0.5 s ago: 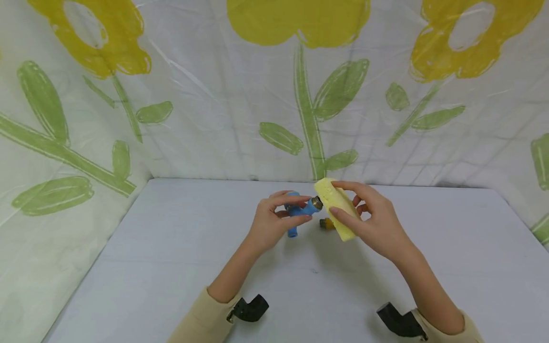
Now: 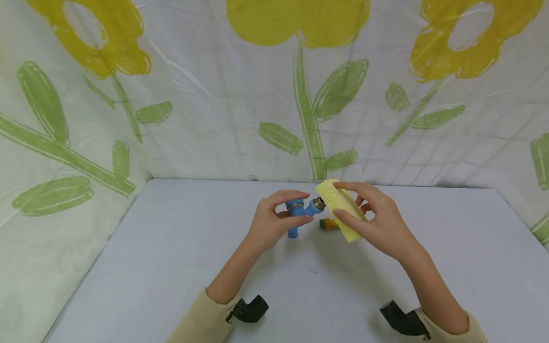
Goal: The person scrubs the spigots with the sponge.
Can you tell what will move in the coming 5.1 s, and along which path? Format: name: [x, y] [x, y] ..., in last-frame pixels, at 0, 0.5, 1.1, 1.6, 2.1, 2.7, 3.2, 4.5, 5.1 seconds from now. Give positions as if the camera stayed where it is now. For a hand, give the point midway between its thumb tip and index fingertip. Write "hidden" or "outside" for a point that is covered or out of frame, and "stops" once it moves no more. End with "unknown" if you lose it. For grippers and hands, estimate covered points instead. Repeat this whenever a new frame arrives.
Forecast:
yellow sponge: [340, 210] [340, 209] [341, 208] [347, 206] [346, 202] [340, 200] [335, 201] [331, 202] [330, 205]
left hand: [306, 207] [296, 196] [295, 194] [295, 193] [291, 191] stops
right hand: [330, 198] [331, 197] [332, 196] [334, 200] [334, 199] [327, 205] [321, 208] stops

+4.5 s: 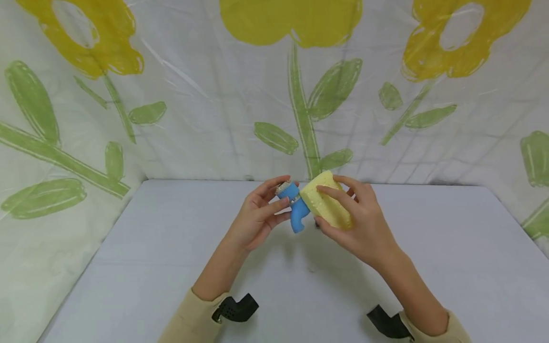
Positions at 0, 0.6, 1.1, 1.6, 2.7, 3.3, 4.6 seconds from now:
blue spigot: [298, 208] [298, 208] [297, 200] [292, 197] [292, 197] [291, 197] [296, 194]
right hand: [315, 207] [314, 210] [312, 212] [311, 214] [311, 216] [314, 207] [323, 197]

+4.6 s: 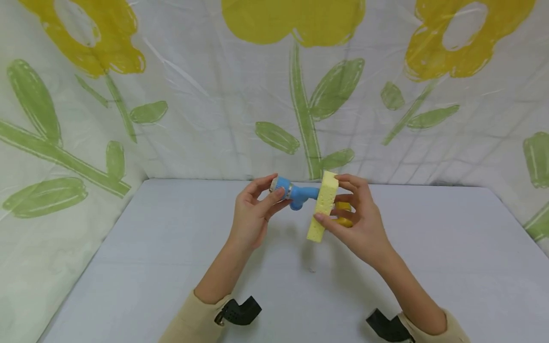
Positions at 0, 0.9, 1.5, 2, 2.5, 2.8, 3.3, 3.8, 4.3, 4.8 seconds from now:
blue spigot: [298, 194] [298, 193] [294, 188] [295, 189] [296, 189] [296, 190] [293, 187] stops
yellow sponge: [323, 206] [322, 207] [312, 213] [313, 213] [315, 211] [316, 211] [315, 212] [313, 215] [312, 218] [315, 215]
left hand: [279, 184] [276, 181] [272, 180] [275, 182] [276, 181] [275, 180] [269, 178] stops
right hand: [324, 198] [322, 201] [311, 211] [312, 211] [313, 210] [312, 209] [311, 211] [312, 208] [313, 205] [316, 203]

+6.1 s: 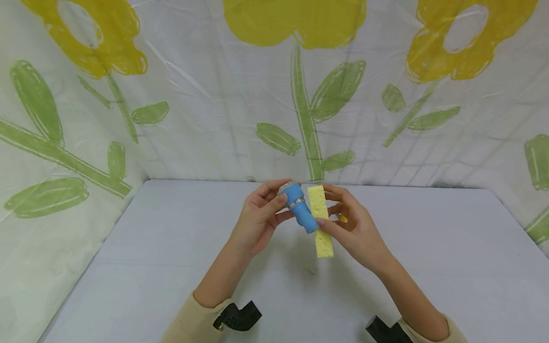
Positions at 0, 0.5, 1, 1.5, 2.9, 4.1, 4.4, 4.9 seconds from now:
blue spigot: [301, 212] [308, 222] [312, 226] [312, 226] [313, 219] stops
yellow sponge: [321, 220] [324, 214] [327, 209] [332, 204] [341, 196] [342, 199] [345, 202] [351, 206]
left hand: [286, 189] [300, 198] [304, 202] [303, 204] [308, 209] [306, 219] stops
right hand: [314, 204] [318, 198] [323, 194] [328, 190] [341, 185] [342, 184] [344, 185] [347, 187]

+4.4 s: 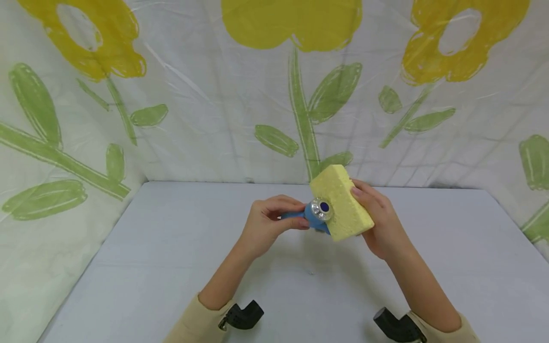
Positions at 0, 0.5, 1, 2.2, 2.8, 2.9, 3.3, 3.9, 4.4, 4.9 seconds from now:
blue spigot: [313, 218] [315, 219] [315, 220] [313, 221] [315, 227] [315, 227] [313, 227] [311, 226] [308, 226] [297, 225]
yellow sponge: [342, 202] [349, 207] [351, 213] [355, 223] [353, 229] [353, 230] [355, 234] [356, 236] [351, 234] [342, 225]
left hand: [304, 218] [305, 220] [304, 219] [300, 222] [303, 230] [303, 231] [306, 230] [304, 224] [304, 224] [301, 217]
right hand: [342, 186] [345, 188] [344, 193] [342, 204] [339, 216] [339, 217] [338, 221] [339, 226] [334, 231] [327, 235]

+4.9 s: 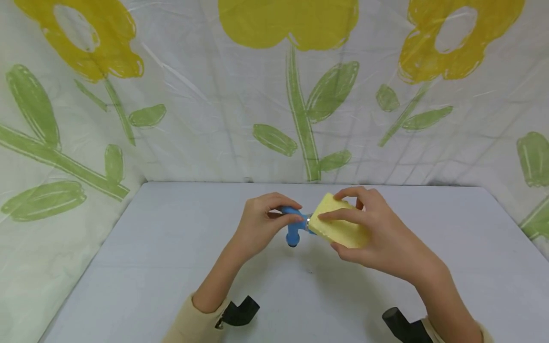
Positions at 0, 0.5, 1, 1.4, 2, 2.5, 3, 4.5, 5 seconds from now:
blue spigot: [296, 224] [299, 227] [298, 221] [299, 214] [302, 220] [302, 218] [299, 218] [293, 219] [289, 212]
yellow sponge: [340, 223] [337, 218] [337, 217] [338, 211] [339, 207] [343, 209] [340, 207] [362, 203] [371, 204]
left hand: [299, 216] [299, 214] [293, 207] [288, 202] [294, 208] [291, 207] [293, 199] [287, 199] [278, 198]
right hand: [325, 233] [325, 231] [326, 230] [336, 209] [333, 218] [336, 201] [335, 205] [355, 195] [364, 196]

